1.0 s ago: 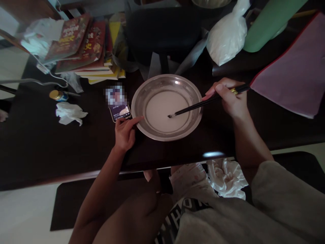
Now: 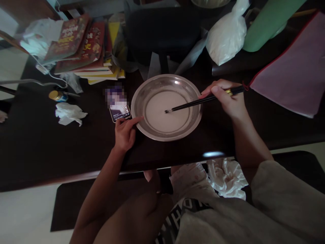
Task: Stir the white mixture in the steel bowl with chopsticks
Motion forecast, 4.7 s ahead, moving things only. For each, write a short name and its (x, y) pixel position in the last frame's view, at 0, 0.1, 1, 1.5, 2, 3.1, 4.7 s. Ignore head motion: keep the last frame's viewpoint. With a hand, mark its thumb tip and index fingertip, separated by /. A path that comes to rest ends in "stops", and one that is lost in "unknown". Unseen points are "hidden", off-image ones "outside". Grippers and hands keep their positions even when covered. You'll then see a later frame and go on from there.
pair of black chopsticks with gold bands: (205, 100) (207, 102) (201, 104) (209, 102) (201, 106) (202, 105) (205, 103)

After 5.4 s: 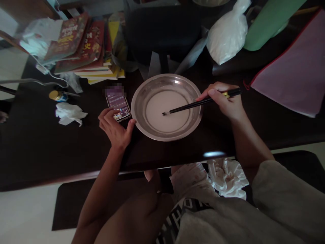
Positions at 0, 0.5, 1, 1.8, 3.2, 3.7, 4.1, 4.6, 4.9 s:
pair of black chopsticks with gold bands: (202, 103) (206, 98) (204, 103) (203, 104) (206, 102) (201, 106) (201, 104) (209, 100) (205, 100)
left hand: (136, 121)/(120, 112) (135, 122)/(121, 113) (135, 121)/(114, 106) (134, 121)/(129, 112) (129, 129)/(141, 121) (129, 128)/(141, 121) (129, 132)/(141, 121) (130, 131)/(142, 120) (130, 129)/(142, 121)
right hand: (208, 90)/(200, 99) (212, 85)/(204, 93) (210, 88)/(202, 97) (209, 88)/(201, 96) (212, 86)/(204, 96) (209, 90)/(201, 101) (209, 90)/(202, 98) (214, 85)/(206, 94) (212, 87)/(204, 96)

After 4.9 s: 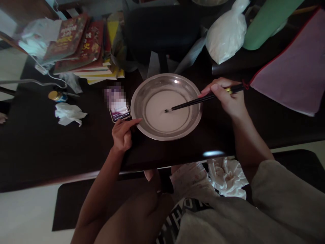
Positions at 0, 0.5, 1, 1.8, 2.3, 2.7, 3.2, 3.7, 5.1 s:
pair of black chopsticks with gold bands: (204, 99) (208, 102) (201, 105) (200, 104) (206, 99) (208, 98) (207, 102) (202, 104) (204, 101)

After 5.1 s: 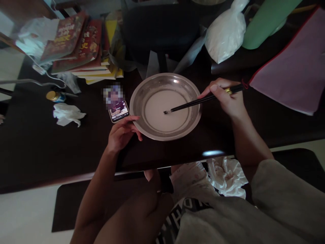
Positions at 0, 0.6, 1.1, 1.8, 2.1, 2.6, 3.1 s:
left hand: (132, 130)/(139, 119) (122, 127)/(138, 117) (130, 129)/(138, 121) (131, 132)/(136, 125) stops

